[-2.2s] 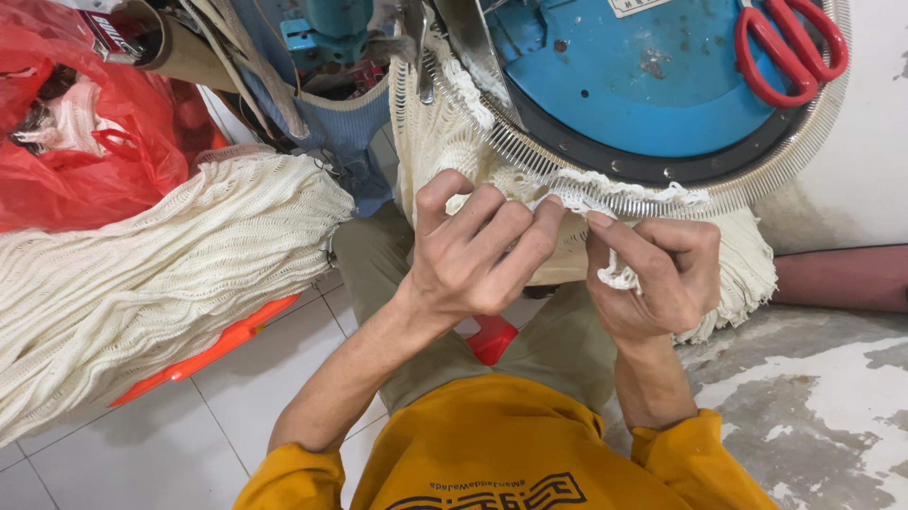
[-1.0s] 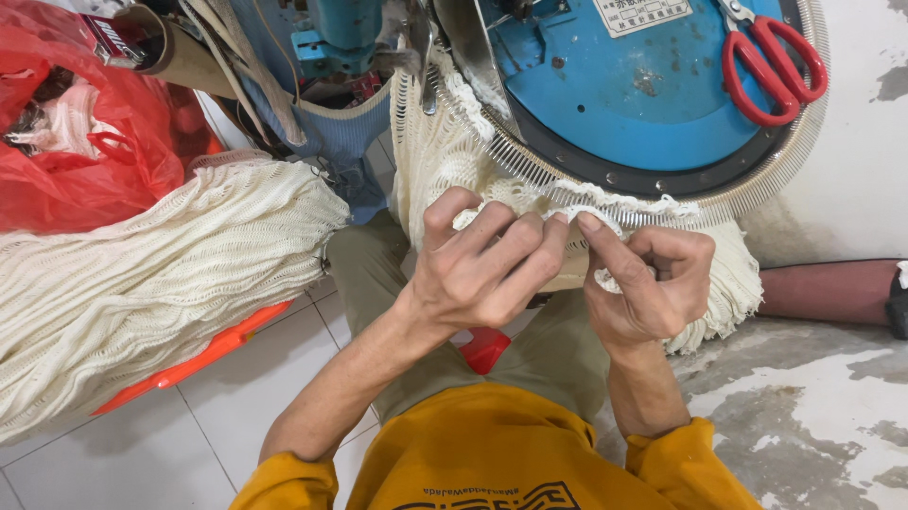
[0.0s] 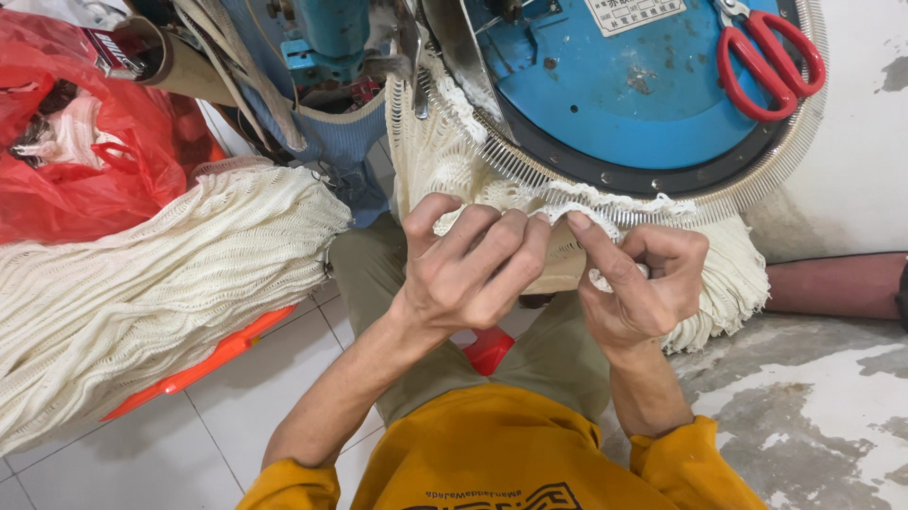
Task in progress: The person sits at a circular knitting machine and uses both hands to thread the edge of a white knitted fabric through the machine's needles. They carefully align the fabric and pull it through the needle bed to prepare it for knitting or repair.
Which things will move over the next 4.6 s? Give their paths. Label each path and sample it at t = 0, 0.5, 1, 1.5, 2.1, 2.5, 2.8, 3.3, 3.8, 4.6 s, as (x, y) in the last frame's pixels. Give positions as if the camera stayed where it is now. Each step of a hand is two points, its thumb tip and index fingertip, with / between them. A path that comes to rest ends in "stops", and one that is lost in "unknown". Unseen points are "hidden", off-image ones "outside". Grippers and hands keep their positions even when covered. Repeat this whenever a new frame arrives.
left hand: (544, 226)/(544, 228) (546, 238)/(549, 232) (547, 233)/(546, 234) (533, 235)/(532, 231) (531, 239)/(540, 227) (536, 243)/(543, 231) (539, 237)/(545, 232) (541, 218)/(542, 225) (533, 199)/(532, 204) (533, 206)/(546, 212)

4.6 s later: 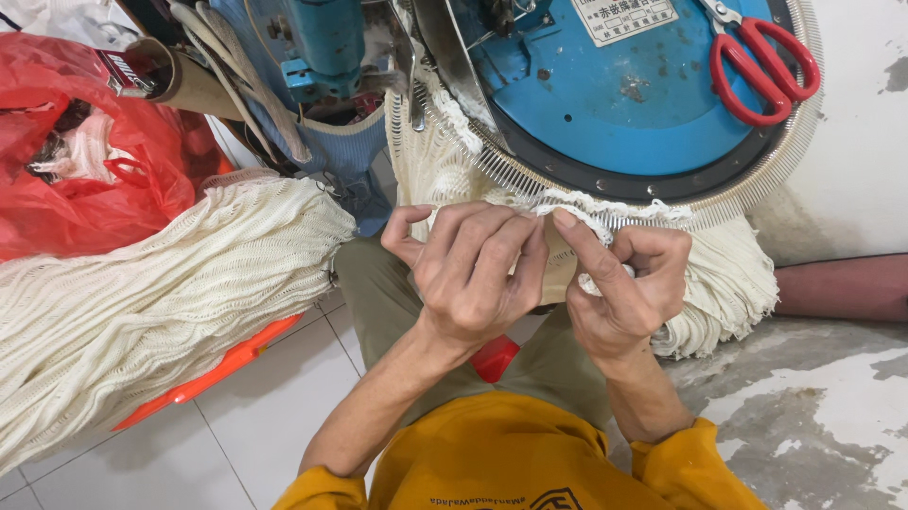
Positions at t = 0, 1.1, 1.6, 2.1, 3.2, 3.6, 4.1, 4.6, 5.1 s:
white knitted fabric piece: (490, 194) (509, 208) (513, 206) (523, 212) (531, 209) (533, 207) (538, 208) stops
left hand: (527, 215)/(539, 222) (544, 213)/(533, 213) (578, 198)/(578, 233) (574, 220)/(577, 235) (580, 233)/(580, 237) (585, 230)/(583, 234) (591, 235)/(589, 239) (593, 237)/(593, 244) (597, 241)/(595, 247)
right hand: (605, 240)/(568, 216) (607, 220)/(600, 207) (551, 265)/(597, 260) (607, 253)/(609, 258) (583, 236)/(584, 229) (591, 235)/(601, 233) (589, 230)/(597, 236) (591, 233)/(599, 242) (601, 234)/(606, 241)

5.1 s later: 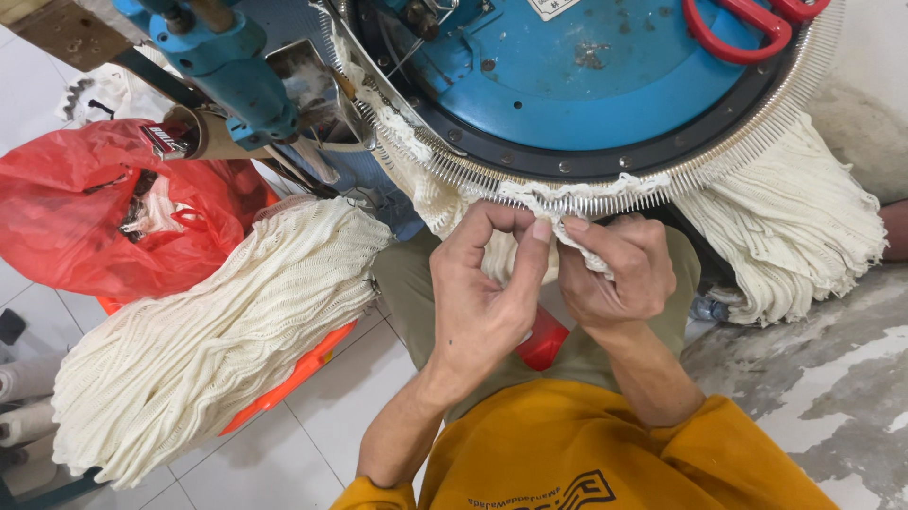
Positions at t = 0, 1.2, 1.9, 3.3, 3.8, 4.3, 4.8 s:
white knitted fabric piece: (490, 203) (493, 205) (495, 204) (509, 203) (520, 202) (520, 207) (521, 209)
left hand: (540, 229)/(540, 235) (544, 222)/(550, 226) (556, 228)/(561, 234) (584, 229)/(582, 230) (598, 227)/(592, 228) (588, 226)/(590, 229) (593, 231)/(593, 235)
right hand: (567, 216)/(570, 223) (575, 228)/(599, 229) (588, 218)/(589, 219) (583, 213)/(598, 219) (582, 216)/(596, 224) (602, 217)/(619, 222) (594, 214)/(610, 218)

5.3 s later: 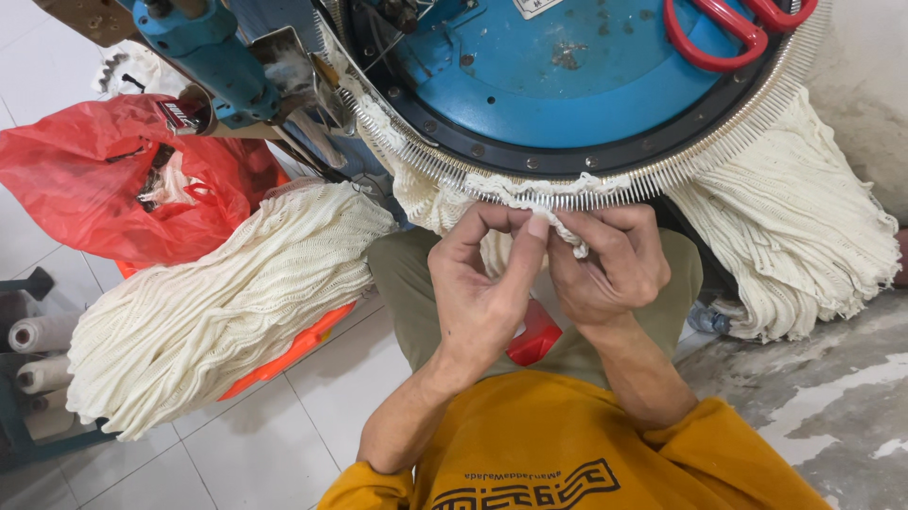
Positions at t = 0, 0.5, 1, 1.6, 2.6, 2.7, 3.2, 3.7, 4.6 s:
left hand: (544, 224)/(543, 225) (538, 227)/(540, 225) (535, 232)/(540, 232) (541, 221)/(542, 226) (548, 222)/(549, 226) (555, 221)/(553, 228) (555, 221)/(553, 227) (562, 222)/(561, 228) (570, 213)/(579, 233)
right hand: (548, 204)/(557, 213) (578, 214)/(584, 217) (557, 218)/(565, 216) (562, 206)/(576, 215) (574, 211)/(572, 213) (574, 209)/(572, 211) (572, 213)/(595, 209) (563, 207)/(590, 208) (596, 198)/(611, 211)

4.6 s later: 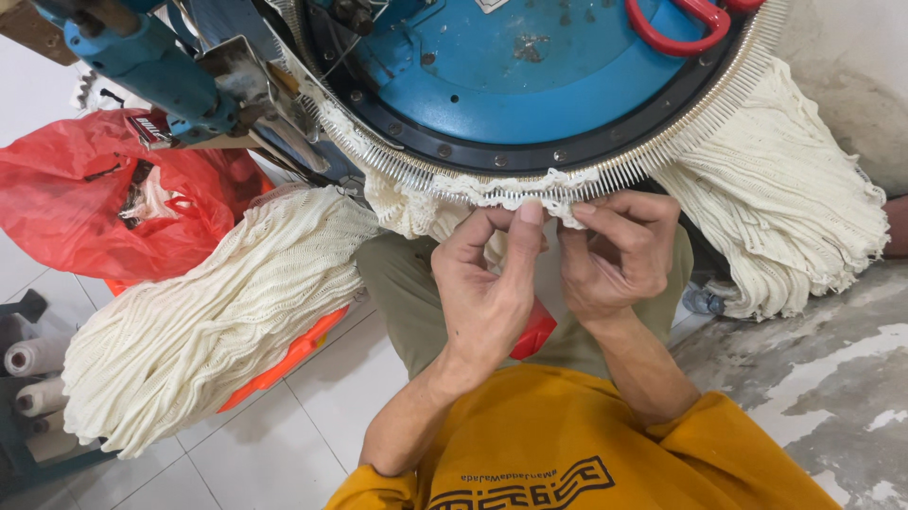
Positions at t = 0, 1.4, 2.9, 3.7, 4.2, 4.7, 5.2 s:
white knitted fabric piece: (451, 200) (457, 198) (468, 198) (474, 196) (476, 195) (473, 204) (438, 219)
left hand: (536, 212)/(548, 231) (563, 218)/(560, 221) (589, 212)/(583, 213) (597, 213)/(591, 209) (597, 218)/(589, 209) (594, 192)/(627, 211) (462, 241)/(493, 238)
right hand: (566, 194)/(581, 206) (576, 193)/(595, 201) (588, 192)/(607, 195) (600, 193)/(608, 189) (605, 193)/(609, 188) (601, 187)/(602, 204) (607, 208)/(629, 196)

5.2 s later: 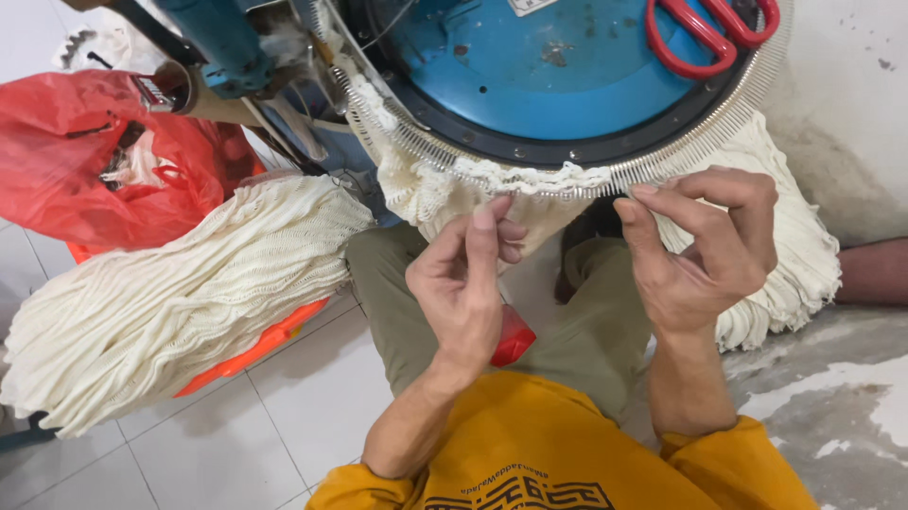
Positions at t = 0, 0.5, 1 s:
white knitted fabric piece: (465, 191) (423, 211) (401, 220)
left hand: (488, 213)/(515, 217) (540, 218)/(456, 179) (480, 238)/(392, 205)
right hand: (627, 196)/(647, 188) (486, 176)/(504, 161) (642, 20)/(652, 14)

